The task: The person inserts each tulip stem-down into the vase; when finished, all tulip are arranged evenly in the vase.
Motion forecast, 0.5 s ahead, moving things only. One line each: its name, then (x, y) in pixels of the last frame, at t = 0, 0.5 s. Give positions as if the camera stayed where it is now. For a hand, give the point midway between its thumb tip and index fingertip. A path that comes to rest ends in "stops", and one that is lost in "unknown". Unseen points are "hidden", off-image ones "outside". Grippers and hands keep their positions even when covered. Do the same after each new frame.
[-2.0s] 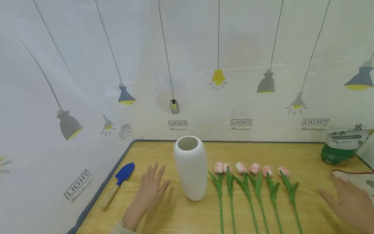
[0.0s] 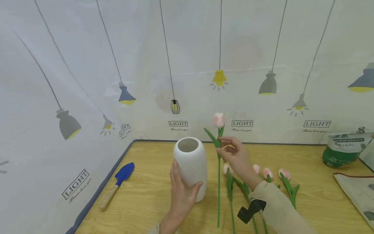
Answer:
pink tulip: (219, 146) (226, 77)
right hand: (217, 143) (224, 82)

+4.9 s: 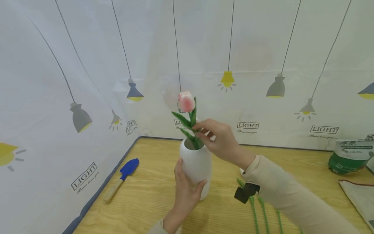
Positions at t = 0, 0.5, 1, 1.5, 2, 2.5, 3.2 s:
pink tulip: (192, 126) (189, 140) stops
pink tulip: (251, 198) (251, 198) (251, 198) (249, 193) (244, 186) (241, 141) (245, 77)
right hand: (196, 131) (195, 147) (235, 162) (244, 188) (238, 177) (236, 135) (249, 71)

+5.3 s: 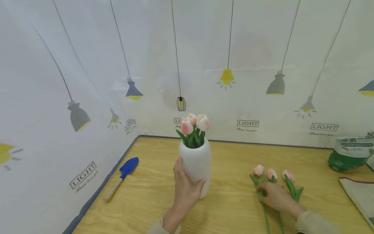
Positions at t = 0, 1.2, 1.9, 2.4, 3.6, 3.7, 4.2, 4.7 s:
pink tulip: (260, 191) (266, 94) (197, 123) (191, 142) (188, 140) stops
pink tulip: (273, 181) (273, 181) (273, 181) (273, 181) (270, 193) (269, 193) (257, 172) (254, 89)
right hand: (254, 192) (260, 96) (202, 123) (196, 148) (265, 193) (264, 193) (252, 169) (249, 90)

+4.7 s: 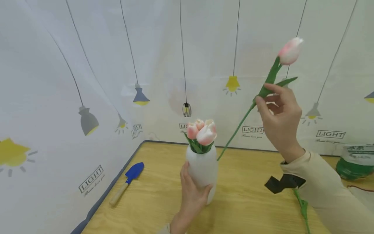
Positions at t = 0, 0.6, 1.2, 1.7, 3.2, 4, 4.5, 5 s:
pink tulip: (262, 95) (239, 104) (212, 137) (207, 142) stops
pink tulip: (303, 207) (303, 207) (303, 207) (303, 207) (285, 197) (270, 85) (243, 101) (235, 98)
right hand: (256, 96) (236, 103) (210, 140) (208, 154) (275, 193) (267, 87) (243, 100) (234, 99)

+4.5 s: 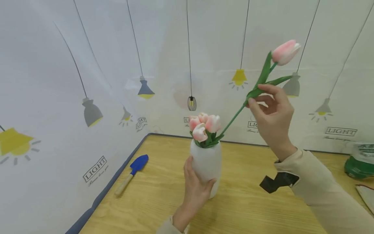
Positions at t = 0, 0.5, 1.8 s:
pink tulip: (253, 95) (244, 92) (219, 133)
right hand: (251, 95) (241, 94) (215, 148)

